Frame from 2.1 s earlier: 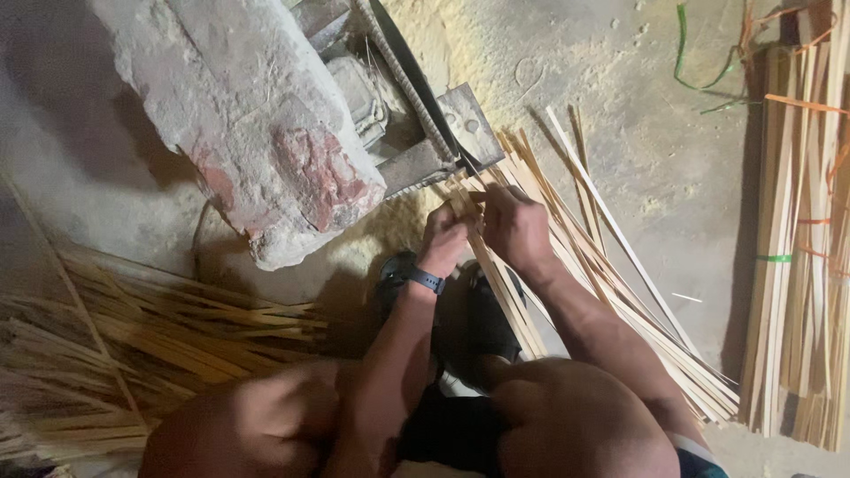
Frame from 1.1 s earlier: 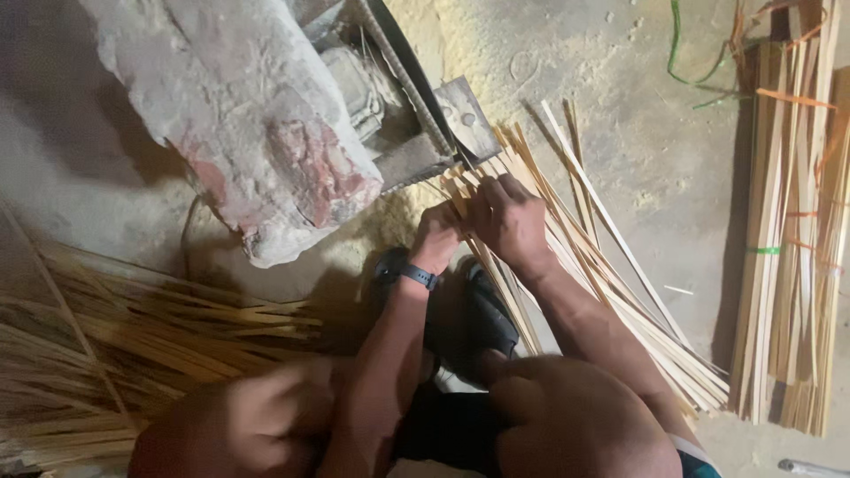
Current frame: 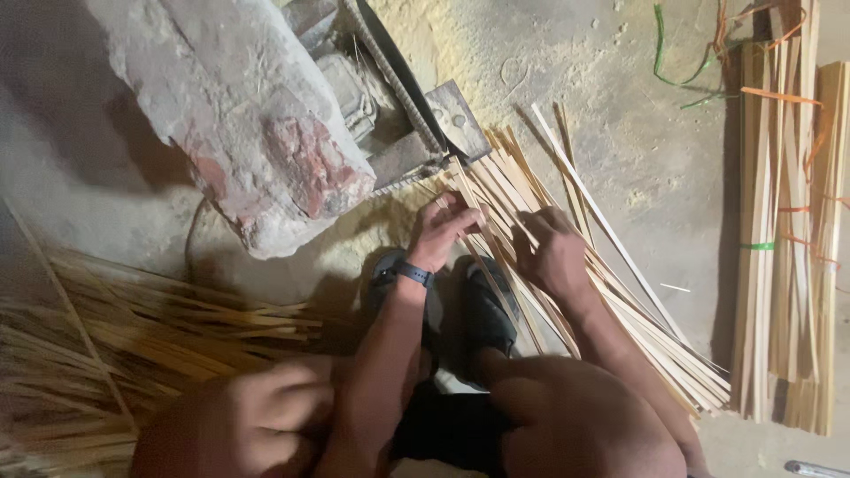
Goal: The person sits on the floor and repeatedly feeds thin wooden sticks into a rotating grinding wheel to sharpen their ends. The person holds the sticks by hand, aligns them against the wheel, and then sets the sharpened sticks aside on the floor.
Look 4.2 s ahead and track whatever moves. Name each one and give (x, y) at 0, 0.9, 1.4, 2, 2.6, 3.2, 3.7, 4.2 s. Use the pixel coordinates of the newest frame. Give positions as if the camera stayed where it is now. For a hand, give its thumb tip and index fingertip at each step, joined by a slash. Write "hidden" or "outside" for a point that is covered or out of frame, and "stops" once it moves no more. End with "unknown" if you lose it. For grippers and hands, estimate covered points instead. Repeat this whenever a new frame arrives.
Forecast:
few thin wooden sticks: (498, 266) (491, 269) (495, 274) (488, 271) (487, 279) hidden hidden hidden
left hand: (473, 211)/(467, 200) (464, 207)/(467, 193) (469, 208)/(468, 202) (461, 202)/(465, 196) (456, 223)/(461, 202) (470, 208)/(473, 197) (453, 216)/(462, 196) (456, 217)/(456, 211)
right hand: (517, 227)/(511, 217) (504, 218)/(499, 212) (515, 231)/(515, 219) (472, 192)/(469, 189) (482, 193)/(476, 190) (500, 240)/(498, 243) (481, 196)/(480, 200) (534, 298)/(590, 246)

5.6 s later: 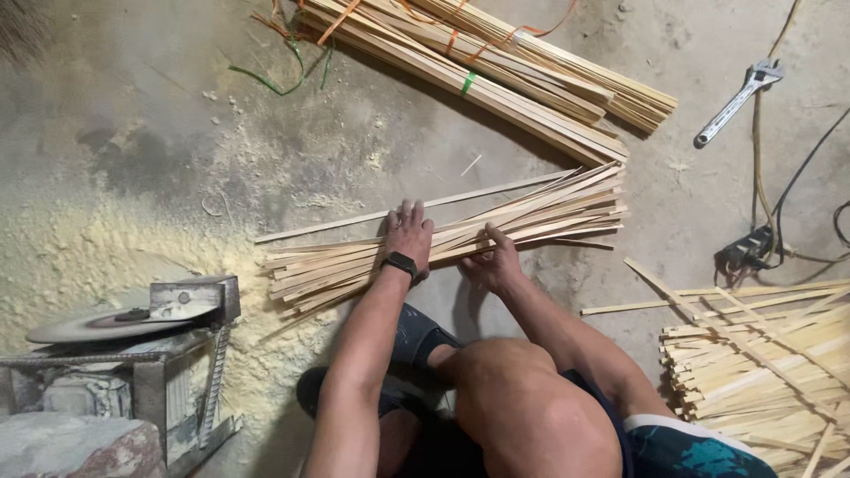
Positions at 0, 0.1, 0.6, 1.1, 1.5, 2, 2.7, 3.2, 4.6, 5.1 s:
bundle of thin wooden sticks: (452, 240) (457, 239) (470, 241) (480, 272) outside outside outside outside outside outside
left hand: (421, 268)/(425, 224) (422, 263)/(426, 221) (439, 265)/(438, 237) (445, 272)/(451, 239) (413, 237)/(395, 200) (344, 247)/(249, 228) (350, 374)/(252, 292) (108, 454)/(133, 429) outside/(227, 464) outside/(206, 471)
right hand: (491, 226)/(480, 236) (494, 225)/(480, 236) (494, 226)/(483, 234) (501, 230)/(490, 228) (459, 215)/(461, 163) (233, 285)/(196, 249) (350, 321)/(340, 292) (382, 421)/(350, 357) (340, 418)/(340, 408) (329, 422)/(329, 413)

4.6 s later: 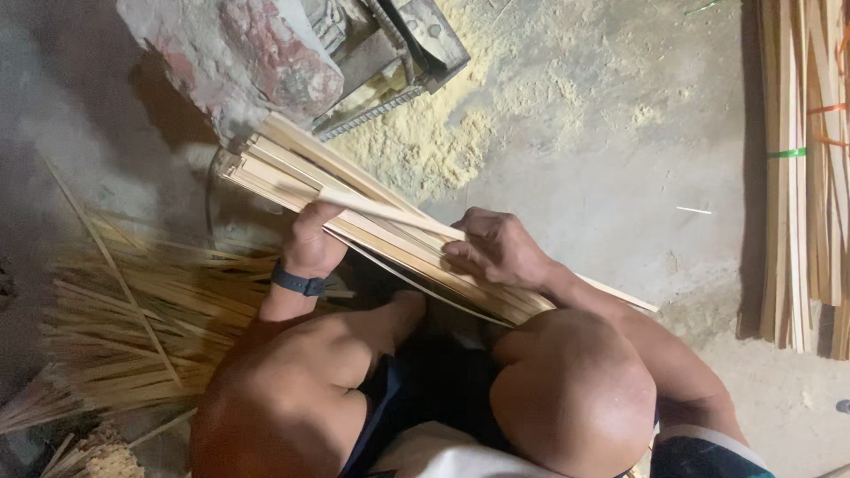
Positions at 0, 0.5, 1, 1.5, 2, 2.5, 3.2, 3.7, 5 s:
bundle of thin wooden sticks: (398, 239) (391, 242) (390, 252) (392, 260) (411, 255) (424, 251) (426, 268) (434, 250) (463, 218)
small bunch of wooden sticks: hidden hidden (483, 209) (511, 239) (573, 230) (608, 91) (627, 251) (612, 53) hidden
left hand: (333, 203)/(347, 181) (335, 205)/(332, 167) (317, 204)/(317, 200) (308, 216)/(306, 207) (311, 207)/(310, 207) (319, 190)/(320, 183) (324, 198)/(329, 200) (331, 186)/(335, 183) (435, 155)/(446, 149)
right hand: (452, 251)/(456, 245) (457, 245)/(453, 239) (476, 229)/(484, 219) (457, 229)/(449, 199) (492, 225)/(493, 210) (542, 61)/(563, 69) (574, 223)/(586, 216) (585, 10)/(605, 21) (481, 190)/(479, 182)

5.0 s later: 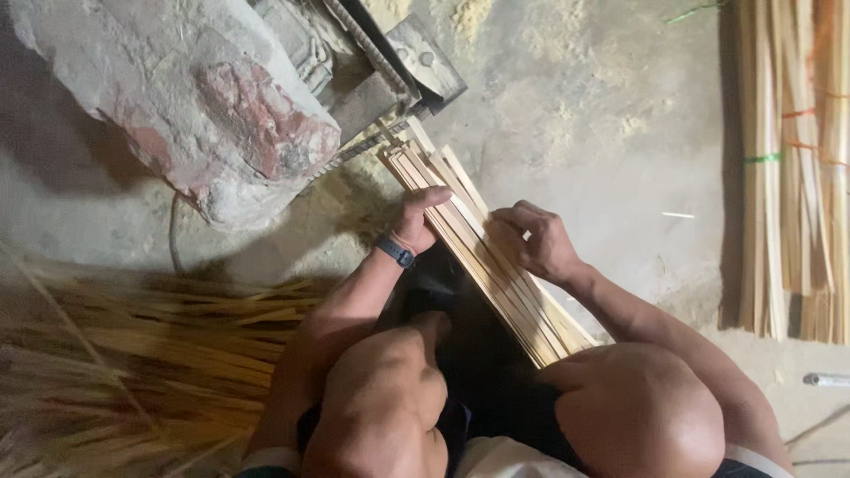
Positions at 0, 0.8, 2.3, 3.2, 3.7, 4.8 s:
thin wooden stick: hidden (516, 173) (573, 213) stops
left hand: (447, 190)/(456, 180) (421, 190)/(431, 165) (438, 173)/(452, 170) (440, 167)/(453, 165) (437, 180)/(448, 171) (440, 164)/(450, 166)
right hand: (498, 225)/(494, 214) (513, 179)/(509, 173) (471, 132)/(471, 127) (496, 160)/(492, 157) (458, 117)/(458, 120) (469, 126)/(465, 129)

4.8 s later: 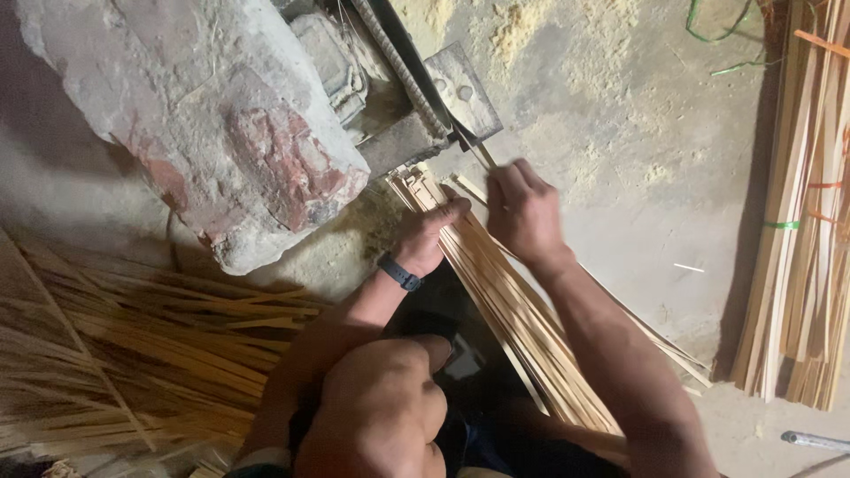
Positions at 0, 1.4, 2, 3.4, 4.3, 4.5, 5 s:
bundle of thin wooden sticks: (502, 297) (503, 309) (500, 311) (499, 347) (497, 298) (500, 300) (506, 296)
left hand: (457, 203)/(464, 204) (447, 223)/(452, 201) (434, 229)/(439, 211) (428, 254)/(428, 237) (443, 208)/(457, 201) (442, 207)/(455, 199) (451, 207)/(462, 202)
right hand: (495, 179)/(491, 182) (529, 243)/(535, 228) (534, 230)/(537, 221) (569, 236)/(568, 233) (484, 178)/(488, 178) (492, 170)/(490, 174) (518, 203)/(519, 212)

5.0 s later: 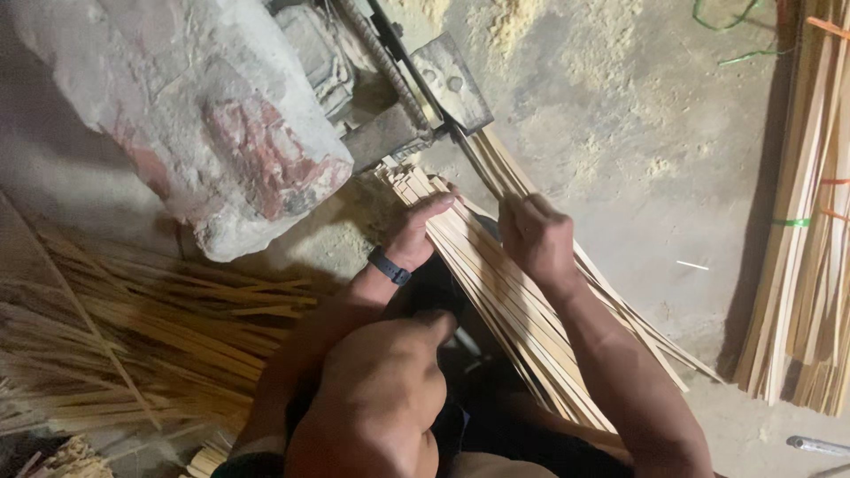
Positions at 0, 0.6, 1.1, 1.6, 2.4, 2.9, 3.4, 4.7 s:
left hand: (444, 203)/(456, 198) (448, 200)/(456, 195) (442, 204)/(456, 200) (452, 198)/(457, 193) (455, 201)/(461, 205) (443, 213)/(452, 186) (459, 212)/(470, 199) (455, 211)/(474, 199)
right hand: (506, 199)/(506, 208) (513, 206)/(516, 189) (468, 160)/(468, 159) (503, 231)/(496, 220) (497, 242)/(497, 226) (492, 186)/(489, 187) (511, 219)/(516, 202) (490, 239)/(490, 233)

